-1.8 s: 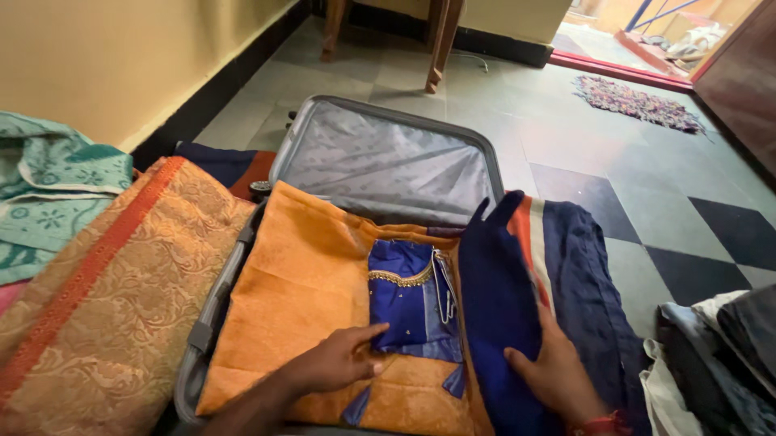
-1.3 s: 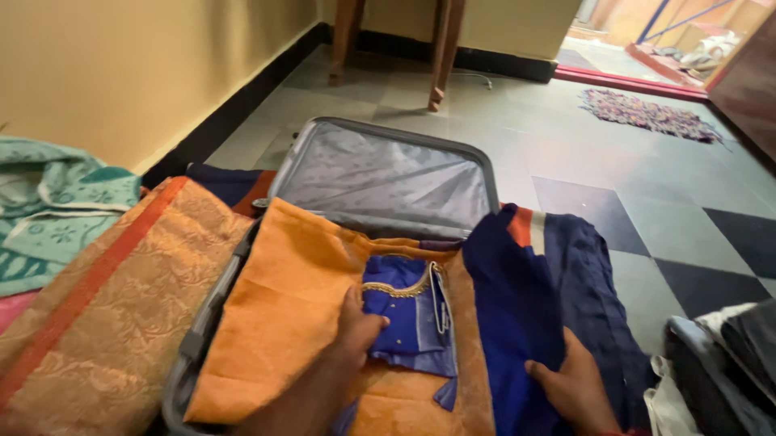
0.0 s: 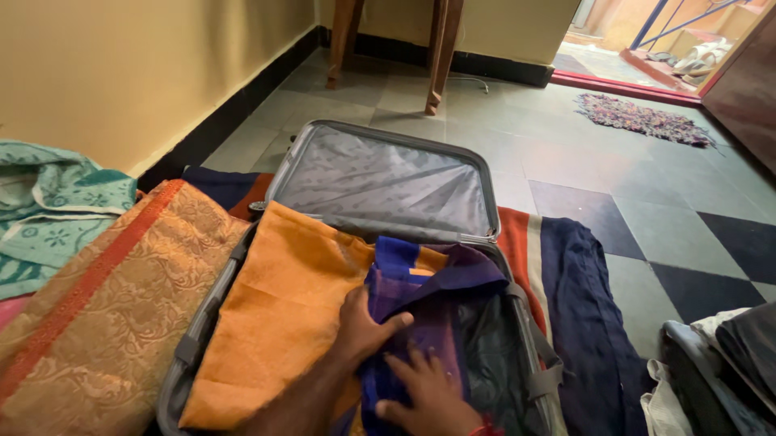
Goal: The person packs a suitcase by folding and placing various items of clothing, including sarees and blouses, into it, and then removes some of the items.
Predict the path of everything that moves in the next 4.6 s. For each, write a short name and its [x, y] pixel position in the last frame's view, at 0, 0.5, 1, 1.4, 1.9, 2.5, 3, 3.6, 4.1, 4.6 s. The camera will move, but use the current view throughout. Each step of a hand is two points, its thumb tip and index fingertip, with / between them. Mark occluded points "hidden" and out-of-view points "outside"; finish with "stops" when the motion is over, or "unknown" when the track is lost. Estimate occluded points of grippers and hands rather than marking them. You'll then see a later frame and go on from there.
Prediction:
orange saree with purple border: [339, 321] [343, 324] [346, 320] [335, 325] [333, 333] stops
left hand: [405, 316]/[382, 288] [502, 403]/[546, 408] [413, 294]/[422, 274] [401, 319]/[399, 279] [379, 383]/[385, 334] [379, 406]/[388, 351] [382, 413]/[395, 359] [383, 399]/[389, 354] [381, 351]/[369, 304] [408, 332]/[399, 291]
right hand: [383, 411]/[390, 359] [362, 408]/[356, 376] [361, 419]/[351, 380] outside/[364, 410] outside [402, 393]/[410, 333] [399, 385]/[409, 337] [444, 367]/[445, 352] [431, 369]/[439, 337] [415, 318]/[413, 279]

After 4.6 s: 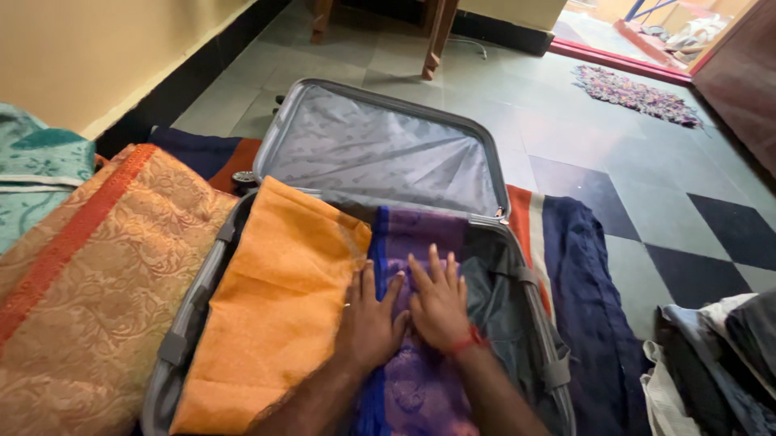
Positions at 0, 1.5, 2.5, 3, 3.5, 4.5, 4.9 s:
orange saree with purple border: [333, 315] [339, 324] [341, 331] [339, 332] [384, 310] [419, 315] [430, 326]
left hand: [408, 316]/[399, 272] [276, 304]/[251, 265] [269, 315]/[256, 292] [250, 308]/[250, 299] [407, 283]/[404, 278] [489, 311]/[485, 305] [426, 349]/[439, 302]

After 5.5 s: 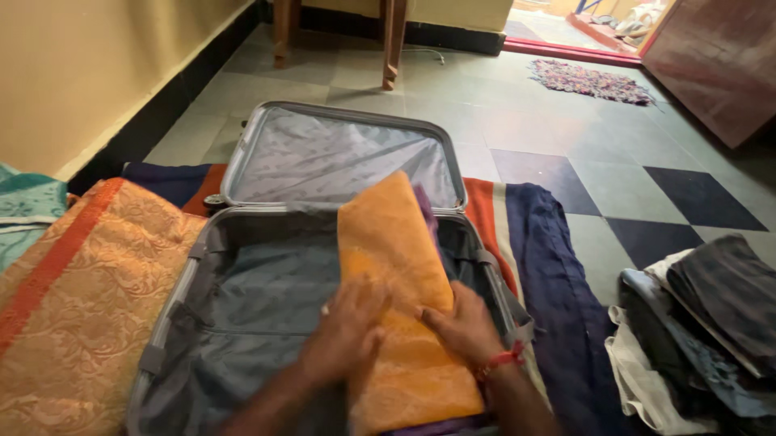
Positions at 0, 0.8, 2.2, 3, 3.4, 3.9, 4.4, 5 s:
orange saree with purple border: [403, 303] [331, 290] [349, 346] [350, 343] [356, 356] [346, 352] [362, 259] [102, 273]
left hand: [381, 332]/[389, 281] [239, 299]/[241, 288] [312, 388]/[307, 306] [358, 337]/[363, 294] [355, 335]/[362, 303] [355, 336]/[373, 309] [334, 243]/[350, 210] [82, 192]/[84, 178]
right hand: [418, 310]/[429, 297] [394, 314]/[386, 298] [313, 363]/[319, 310] [424, 341]/[449, 297] [430, 346]/[456, 304] [435, 320]/[458, 279] [399, 286]/[422, 259] [166, 246]/[160, 234]

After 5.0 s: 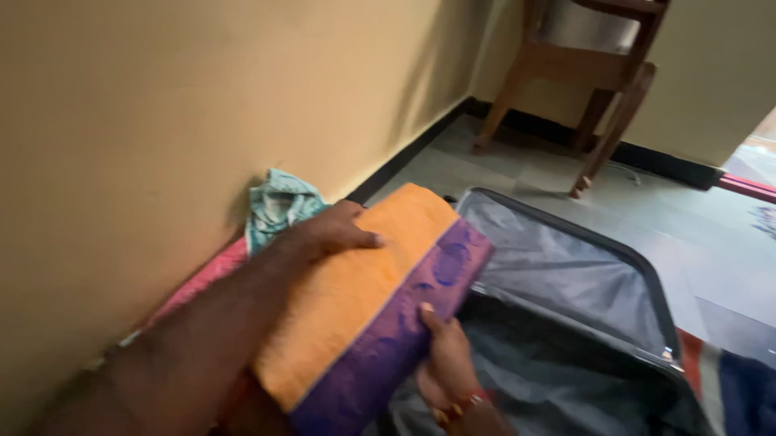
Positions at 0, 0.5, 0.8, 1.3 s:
orange saree with purple border: [370, 309] [263, 294] stops
left hand: [383, 244]/[377, 231] [293, 241]/[293, 213] [308, 261]/[305, 222] [305, 263]/[303, 226]
right hand: [425, 307]/[415, 293] [310, 279]/[322, 275] [308, 286]/[331, 248] [317, 306]/[320, 264]

